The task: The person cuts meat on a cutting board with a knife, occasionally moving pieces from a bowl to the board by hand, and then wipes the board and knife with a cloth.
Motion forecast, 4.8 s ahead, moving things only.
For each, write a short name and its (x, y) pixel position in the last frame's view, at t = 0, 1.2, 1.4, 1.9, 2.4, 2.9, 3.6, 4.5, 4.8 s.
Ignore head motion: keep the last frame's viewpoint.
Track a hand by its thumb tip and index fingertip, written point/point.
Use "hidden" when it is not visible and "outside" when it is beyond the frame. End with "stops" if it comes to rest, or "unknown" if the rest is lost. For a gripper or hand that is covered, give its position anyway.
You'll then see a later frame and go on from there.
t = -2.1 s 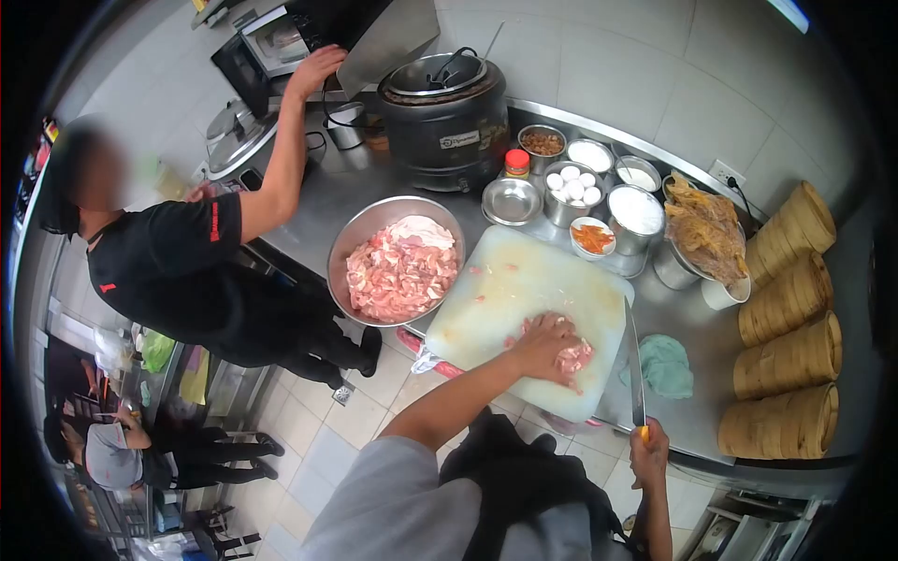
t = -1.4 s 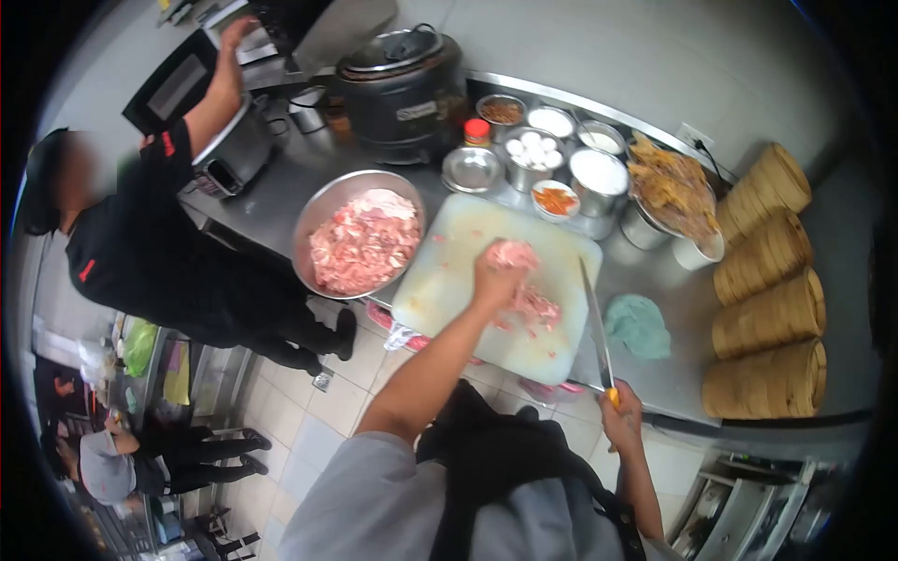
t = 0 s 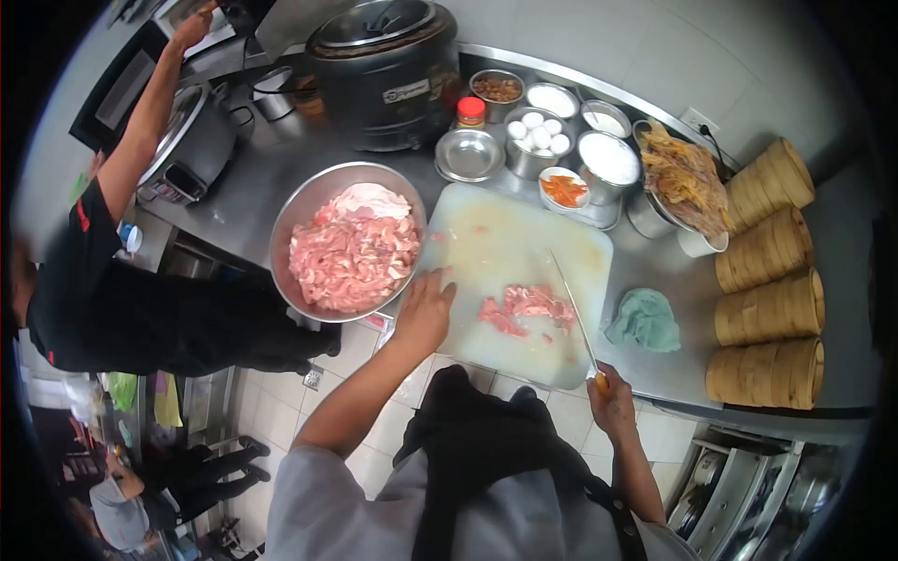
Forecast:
large knife with orange handle: (581, 330) (604, 310) (618, 327) (614, 343) (591, 341) (548, 350) (601, 391) (551, 393) (559, 370)
handful of chopped raw meat: (529, 306) (529, 306) (542, 323) (514, 289) (393, 210) hidden hidden hidden hidden
left hand: (446, 295)/(448, 284) (509, 298)/(496, 268) (558, 335)/(555, 304) (531, 287)/(528, 285) (409, 205)/(405, 194) (324, 204)/(317, 205) (489, 308)/(494, 303) (522, 353)/(489, 317) (545, 361)/(533, 315)
right hand: (592, 379)/(598, 362) (628, 352)/(624, 336) (638, 373)/(636, 356) (630, 388)/(630, 372) (613, 385)/(612, 368) (587, 391)/(583, 368) (620, 401)/(614, 412) (564, 394)/(556, 402) (573, 373)/(567, 384)

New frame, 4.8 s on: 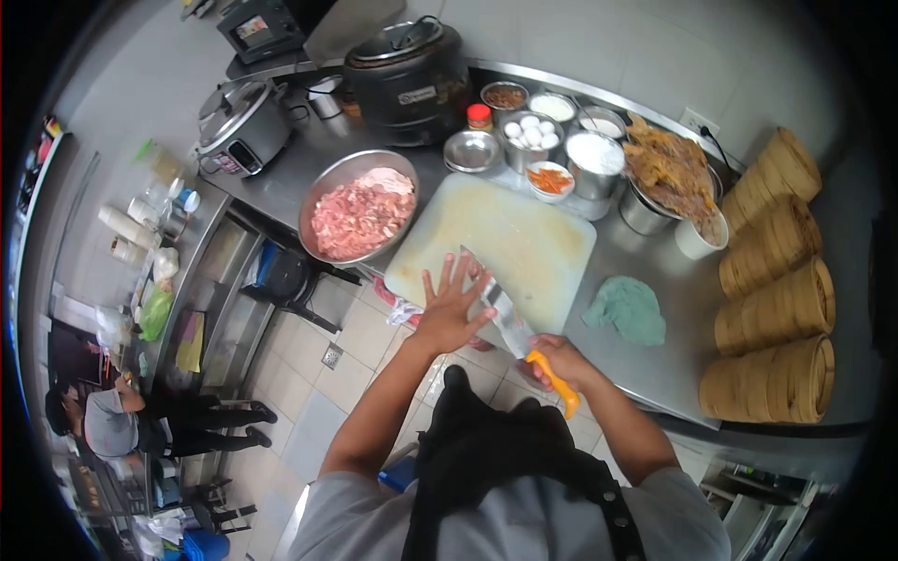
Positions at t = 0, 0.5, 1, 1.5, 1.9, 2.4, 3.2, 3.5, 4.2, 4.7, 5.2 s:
large knife with orange handle: (516, 332) (432, 223) (403, 209) (461, 236) (497, 266) (503, 284) (499, 259) (498, 269) (495, 270) (510, 278) (543, 312)
large piece of raw meat with skin: (386, 181) (386, 181) (386, 181) (394, 182) (405, 183) (378, 193) (392, 225) (396, 229) (385, 219) (374, 188) (345, 181)
left hand: (493, 310)/(488, 269) (396, 217)/(384, 177) (377, 213)/(365, 180) (381, 196)/(377, 164) (393, 191)/(391, 165) (359, 201)/(366, 174) (352, 224)/(374, 187) (366, 206)/(380, 183) (352, 218)/(372, 182) (356, 194)/(359, 185) (338, 179)/(335, 187)
right hand: (529, 336)/(525, 350) (432, 207)/(441, 224) (406, 196)/(422, 214) (481, 249)/(493, 274) (512, 292)/(516, 313) (520, 309)/(521, 326) (510, 285)/(516, 300) (509, 298)/(514, 314) (507, 296)/(513, 308) (525, 307)/(534, 320) (563, 342)/(570, 353)

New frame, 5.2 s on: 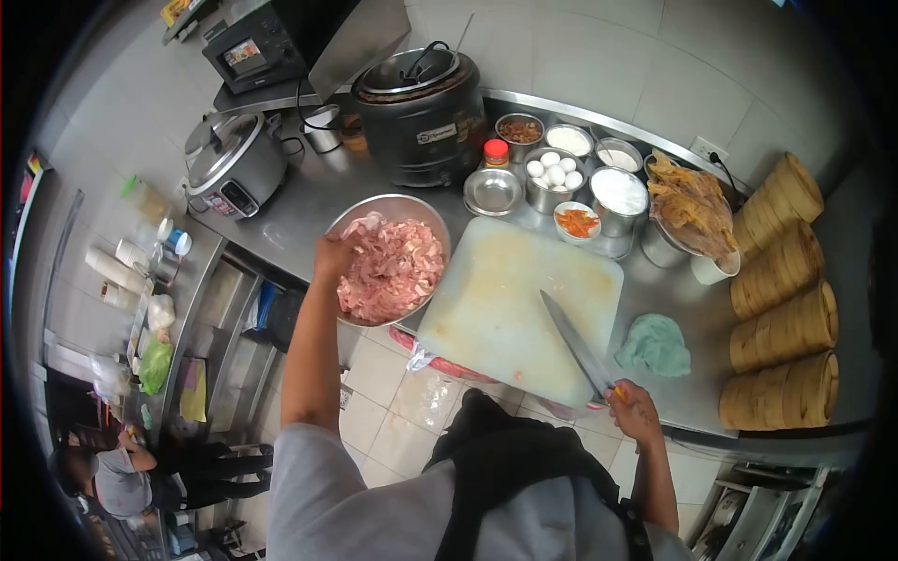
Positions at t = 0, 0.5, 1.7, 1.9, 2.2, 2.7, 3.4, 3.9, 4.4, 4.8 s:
large knife with orange handle: (586, 362) (587, 362) (622, 362) (608, 357) (556, 344) (548, 324) (563, 360) (554, 361) (550, 368) (577, 404)
large piece of raw meat with skin: (365, 233) (360, 228) (546, 320) (530, 324) (527, 326) (524, 326) (526, 325) (527, 330) stops
left hand: (359, 233)/(355, 241) (361, 226)/(363, 230) (555, 293)/(540, 290) (523, 304)/(510, 294) (523, 307)/(516, 299) (516, 302)/(509, 299) (514, 299)/(504, 301) (505, 303)/(496, 306) (506, 306)/(496, 311) (493, 311)/(484, 314)
right hand: (608, 389)/(614, 397) (608, 389)/(612, 391) (632, 393)/(629, 401) (618, 378)/(614, 390) (571, 356)/(570, 367) (562, 323)/(560, 329) (578, 364)/(574, 379) (568, 367)/(566, 376) (560, 371)/(562, 368) (594, 411)/(593, 409)

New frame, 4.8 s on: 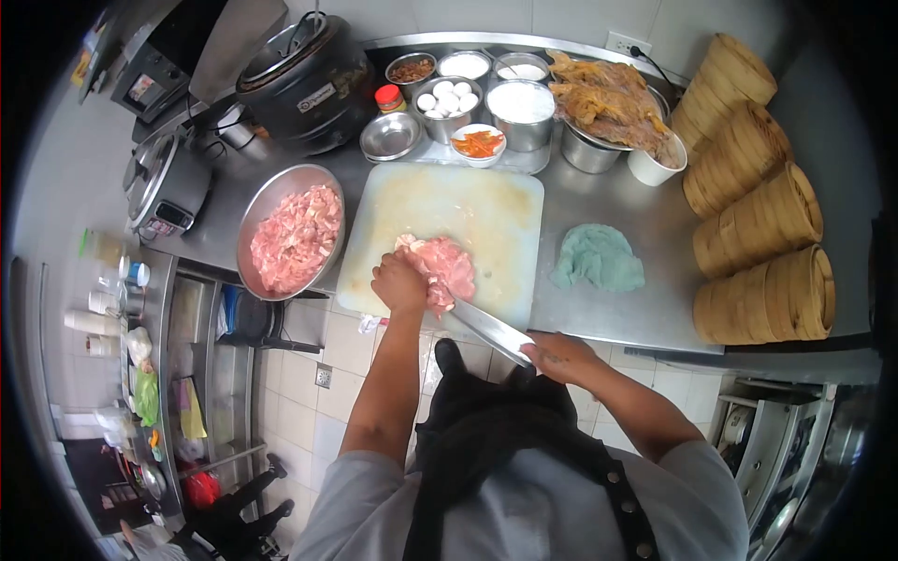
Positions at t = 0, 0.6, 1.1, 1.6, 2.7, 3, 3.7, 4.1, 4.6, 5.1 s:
large knife with orange handle: (505, 338) (494, 319) (494, 307) (479, 269) (469, 255) (461, 254) (476, 277) (453, 249) (454, 248) (478, 285)
large piece of raw meat with skin: (439, 269) (432, 267) (431, 268) (421, 266) (417, 268) stops
left hand: (403, 254)/(395, 260) (403, 261)/(386, 254) (419, 268)/(407, 239) (445, 261)/(442, 244) (440, 254)/(437, 243) (445, 255)/(444, 248) (439, 262)/(438, 251) (437, 258)/(436, 249) (436, 265)/(436, 252) (436, 266)/(435, 253)
right hand: (524, 344)/(528, 341) (521, 329)/(532, 337) (517, 325)/(534, 328) (512, 306)/(514, 302) (501, 285)/(507, 281) (486, 284)/(491, 277) (505, 306)/(512, 300) (475, 275)/(483, 270) (476, 269)/(484, 268) (507, 319)/(513, 309)

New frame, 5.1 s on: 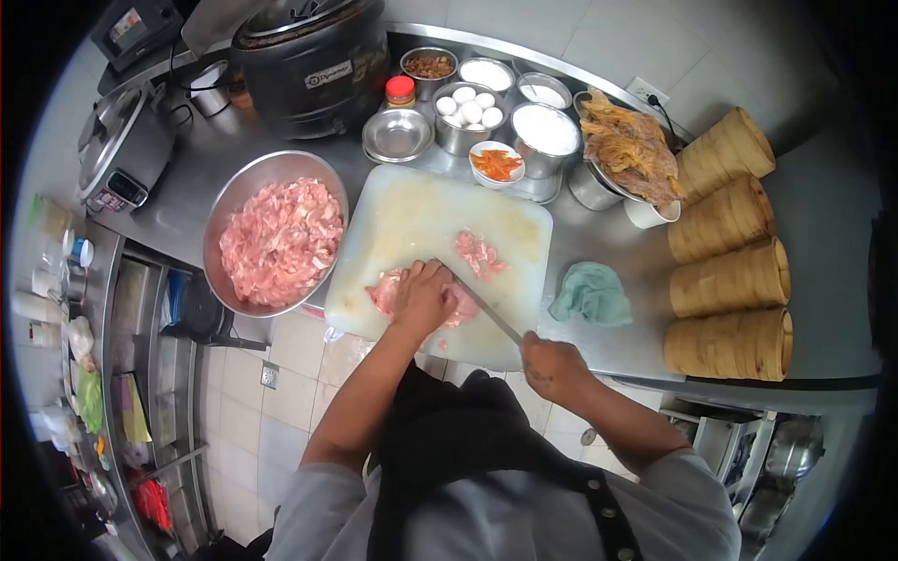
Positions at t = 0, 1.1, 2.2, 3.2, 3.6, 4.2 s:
large knife with orange handle: (500, 321) (500, 291) (479, 282) (493, 321) (494, 292) (438, 272)
large piece of raw meat with skin: (421, 296) (425, 297) (428, 298) (449, 307) (432, 302) (413, 295)
left hand: (448, 293)/(448, 280) (439, 292)/(438, 279) (440, 294)/(438, 282) (439, 298)/(437, 288) (433, 295)/(431, 286) (439, 292)/(439, 286)
right hand: (529, 357)/(533, 348) (519, 319)/(523, 316) (503, 304)/(504, 304) (510, 340)/(512, 335) (516, 323)/(518, 318) (463, 297)/(466, 290)

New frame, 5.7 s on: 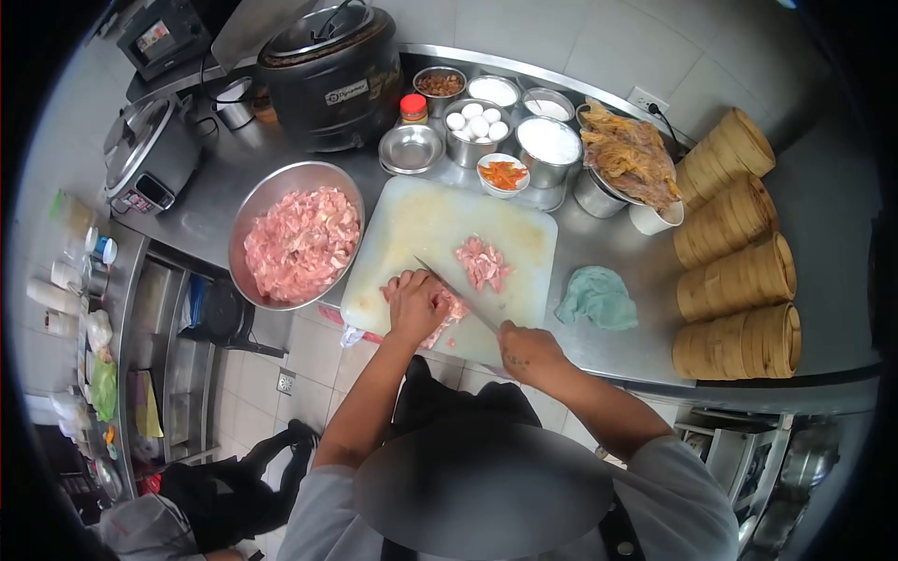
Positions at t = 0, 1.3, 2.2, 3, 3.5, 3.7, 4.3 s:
large knife with orange handle: (480, 314) (431, 277) (466, 304) (431, 278) (488, 280) (473, 318) (492, 296)
left hand: (439, 297)/(438, 286) (436, 300)/(432, 295) (428, 299)/(427, 288) (428, 299)/(427, 292) (416, 294)/(414, 284) (421, 292)/(420, 283) (418, 299)/(397, 281)
right hand: (506, 336)/(513, 334) (453, 299)/(458, 296) (496, 330)/(500, 328) (450, 303)/(455, 300) (505, 307)/(513, 308) (497, 339)/(507, 337) (513, 316)/(519, 318)

